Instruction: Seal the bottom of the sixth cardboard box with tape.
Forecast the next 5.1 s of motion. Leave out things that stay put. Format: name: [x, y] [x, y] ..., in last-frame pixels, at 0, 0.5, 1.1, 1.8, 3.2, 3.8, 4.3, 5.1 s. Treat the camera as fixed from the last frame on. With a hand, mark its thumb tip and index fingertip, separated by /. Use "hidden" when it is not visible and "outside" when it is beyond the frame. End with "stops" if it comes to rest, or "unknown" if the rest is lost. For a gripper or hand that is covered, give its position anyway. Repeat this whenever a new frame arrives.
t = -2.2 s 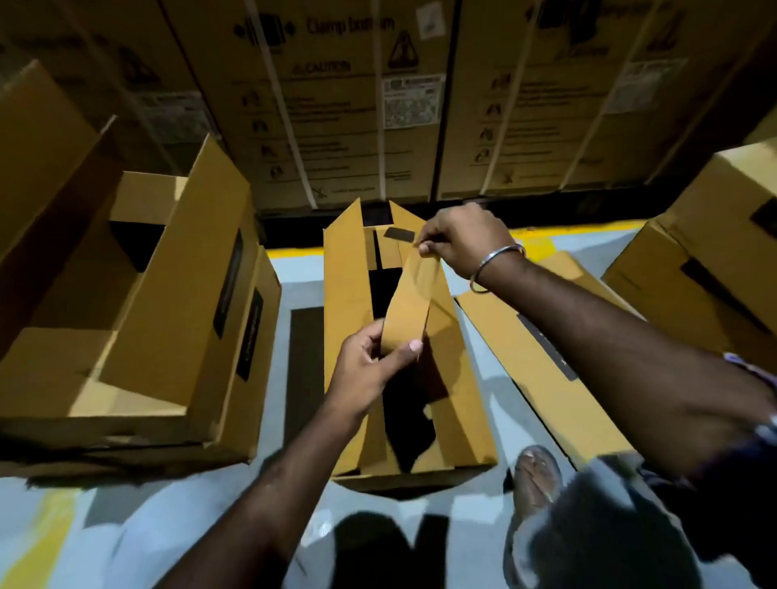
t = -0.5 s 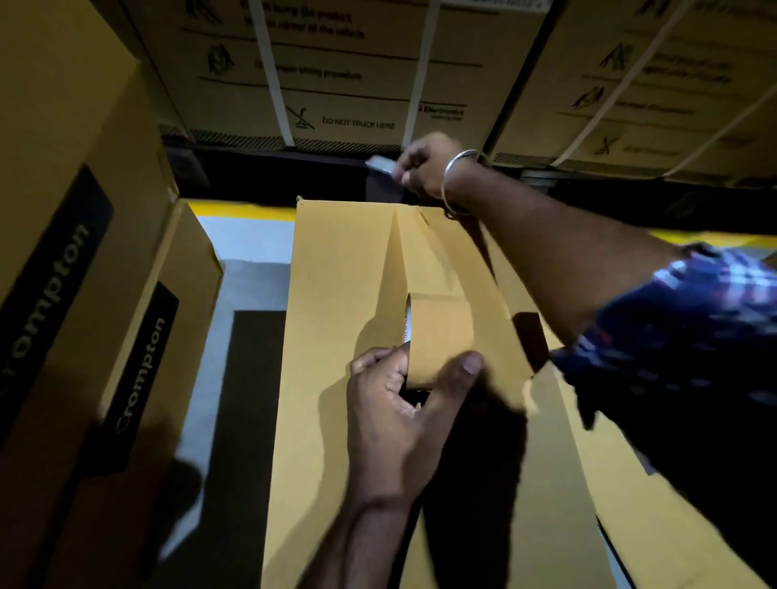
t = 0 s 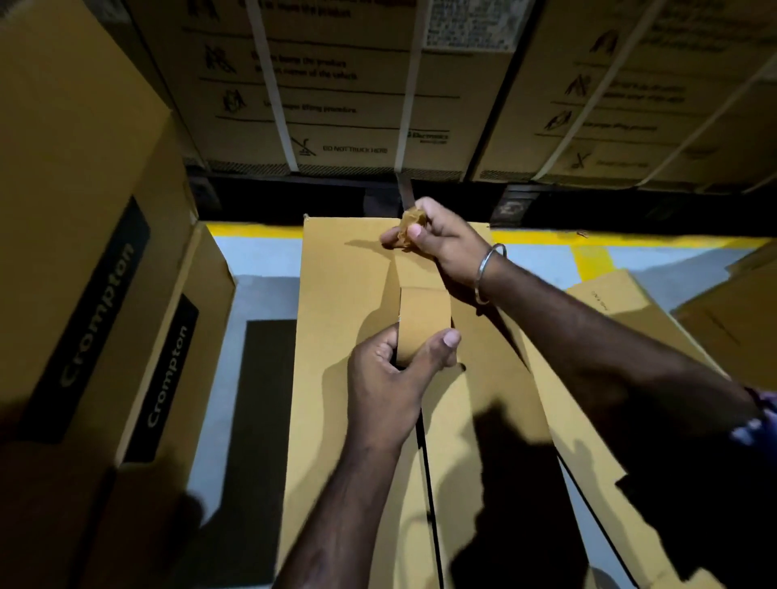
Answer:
roll of brown packing tape: [425, 325] [452, 506] [446, 497] outside outside outside outside outside
cutter blade with tape-wrapped handle: [409, 214] [415, 206] [427, 266] [420, 318] [453, 556] outside outside outside
left hand: [454, 330]/[446, 344] [461, 479]/[496, 503] [455, 472]/[475, 501] outside outside outside outside outside
right hand: [406, 230]/[401, 231] [414, 225]/[402, 229] [430, 292]/[427, 305] [428, 333]/[431, 352] [470, 574]/[454, 571] outside outside outside

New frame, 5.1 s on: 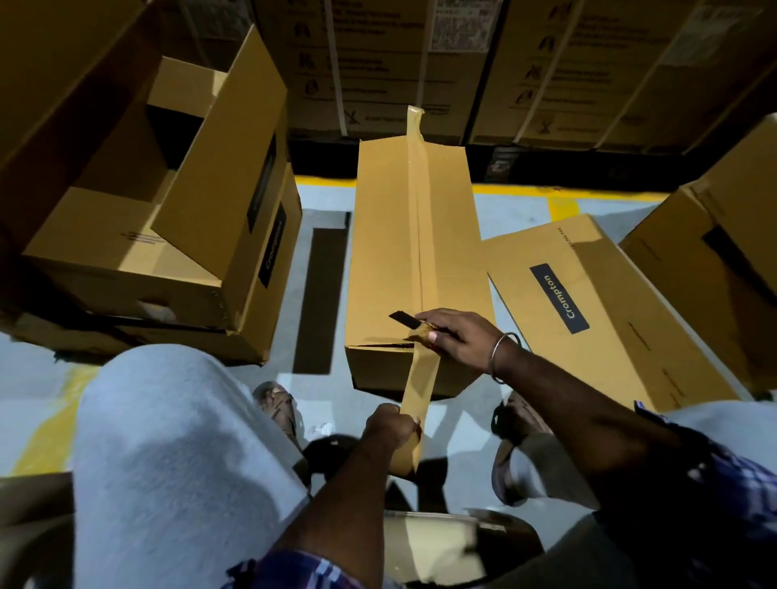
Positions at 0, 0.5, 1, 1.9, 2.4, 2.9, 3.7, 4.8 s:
roll of brown packing tape: [406, 451] [406, 448] [407, 451] [345, 325] [389, 308] [387, 311] stops
cutter blade with tape-wrapped handle: [418, 327] [421, 357] [432, 391] [478, 279] [460, 285] stops
left hand: [415, 417]/[402, 418] [417, 421]/[407, 418] [420, 421]/[402, 422] [369, 300]/[367, 303] [381, 283]/[379, 284] [378, 288]/[376, 289] [369, 289]/[370, 291] [372, 286]/[378, 289]
right hand: [429, 332]/[417, 318] [429, 360]/[428, 358] [451, 392]/[452, 391] [469, 297]/[488, 291] [446, 328]/[446, 337] [441, 392]/[439, 393] [421, 383]/[421, 375] [436, 389]/[436, 404]

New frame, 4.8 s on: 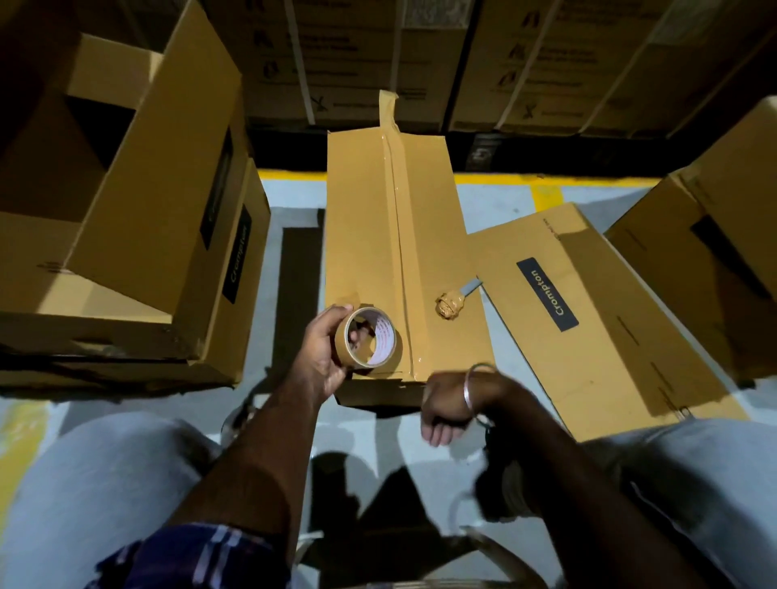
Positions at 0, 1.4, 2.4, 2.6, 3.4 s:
roll of brown packing tape: [365, 339] [377, 306] [380, 318] [374, 316] [370, 363]
left hand: [352, 310]/[360, 314] [372, 278]/[377, 283] [369, 288]/[366, 290] [364, 288]/[365, 295] [394, 355]/[390, 362]
right hand: [430, 426]/[432, 443] [384, 117]/[385, 133] [376, 250]/[387, 258] [411, 242]/[409, 250] [473, 304]/[470, 312]

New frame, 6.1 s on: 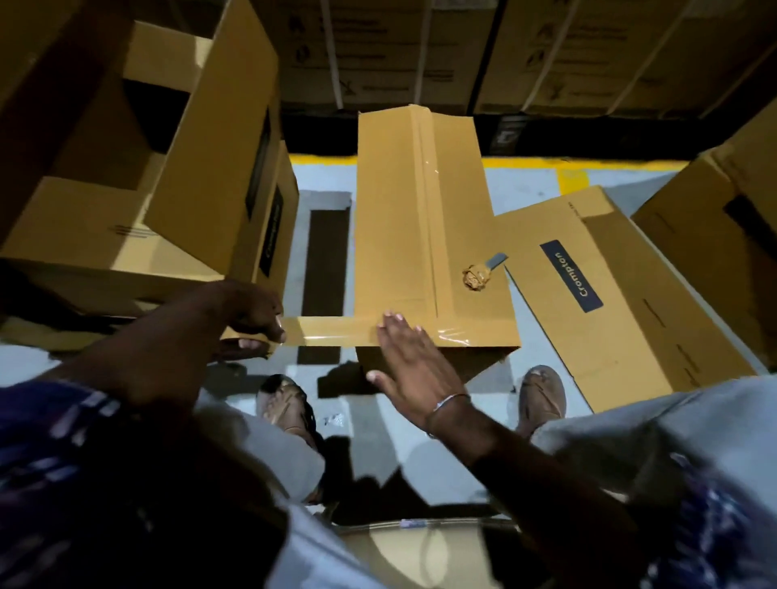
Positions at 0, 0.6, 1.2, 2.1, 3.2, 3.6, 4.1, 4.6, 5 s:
cutter blade with tape-wrapped handle: [482, 272] [482, 272] [482, 272] [482, 272] [482, 272] [482, 272] [480, 271] [419, 271] [319, 331]
left hand: [274, 343]/[268, 337] [281, 341]/[270, 341] [283, 337]/[271, 334] [282, 340]/[270, 333] [281, 341]/[271, 338] [282, 338]/[272, 337] [284, 337]/[274, 332] [281, 334]/[272, 336] [289, 328]/[275, 337]
right hand: [372, 367]/[382, 318] [383, 321]/[384, 317] [394, 345]/[400, 330] [385, 339]/[391, 328] [426, 350]/[442, 326] [487, 341]/[491, 331] [476, 260]/[501, 285] [412, 283]/[424, 292] [308, 340]/[320, 345]

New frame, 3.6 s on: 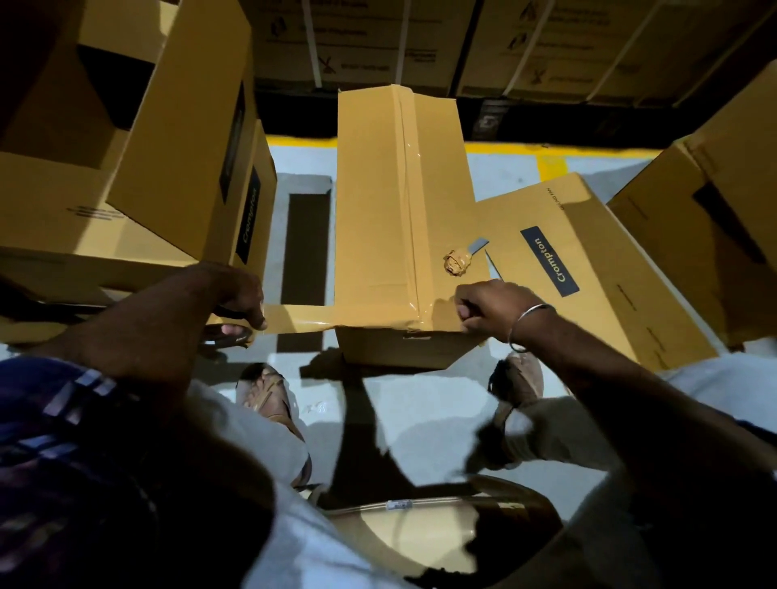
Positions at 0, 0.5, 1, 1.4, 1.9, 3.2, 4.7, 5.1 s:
roll of brown packing tape: [226, 328] [225, 328] [223, 328] [224, 326] [231, 311] [239, 301] [324, 215] [380, 262]
cutter blade with tape-wrapped handle: [463, 257] [462, 256] [401, 255] [299, 318] [334, 298] [391, 251] [479, 223] [504, 157]
left hand: [261, 325]/[251, 324] [263, 325]/[253, 320] [260, 322]/[251, 324] [268, 315]/[253, 324] [254, 286]/[248, 288] [274, 277]/[264, 278] [345, 206]/[322, 209] [403, 254]/[381, 251]
right hand: [469, 326]/[473, 315] [458, 244]/[482, 269] [395, 267]/[407, 277] [289, 326]/[301, 332] [338, 309]/[351, 321] [335, 348]/[316, 346] [472, 235]/[472, 249] [504, 169]/[507, 175]

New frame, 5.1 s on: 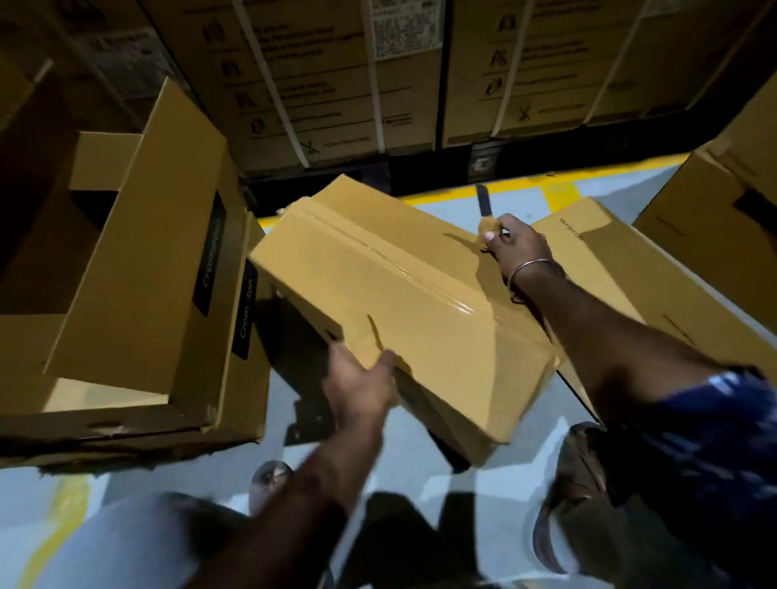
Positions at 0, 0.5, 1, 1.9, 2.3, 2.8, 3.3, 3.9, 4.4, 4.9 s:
brown cardboard box: [407, 310] [427, 313] [436, 315] [425, 304] [405, 276] [412, 270] [413, 258] stops
roll of brown packing tape: [362, 362] [350, 232] [393, 207] [356, 211] [307, 289] [318, 350] [318, 299] [404, 350] [390, 338] [380, 375]
cutter blade with tape-wrapped handle: [487, 219] [472, 302] [443, 351] [463, 328] [457, 230] [476, 319] [462, 263] [448, 287] [420, 282] [442, 308]
left hand: [386, 350]/[362, 348] [374, 234]/[354, 218] [399, 227]/[392, 199] [355, 229]/[360, 203] [325, 289]/[316, 279] [338, 350]/[325, 339] [362, 316]/[343, 290] [424, 397]/[439, 374] [412, 377]/[425, 352] [409, 404]/[419, 356]
right hand: [489, 232]/[494, 237] [460, 316]/[455, 325] [424, 359]/[423, 363] [447, 336]/[443, 336] [451, 244]/[457, 247] [469, 340]/[467, 348] [465, 287]/[483, 292] [468, 314]/[441, 312] [452, 313]/[429, 317] [441, 334]/[443, 331]

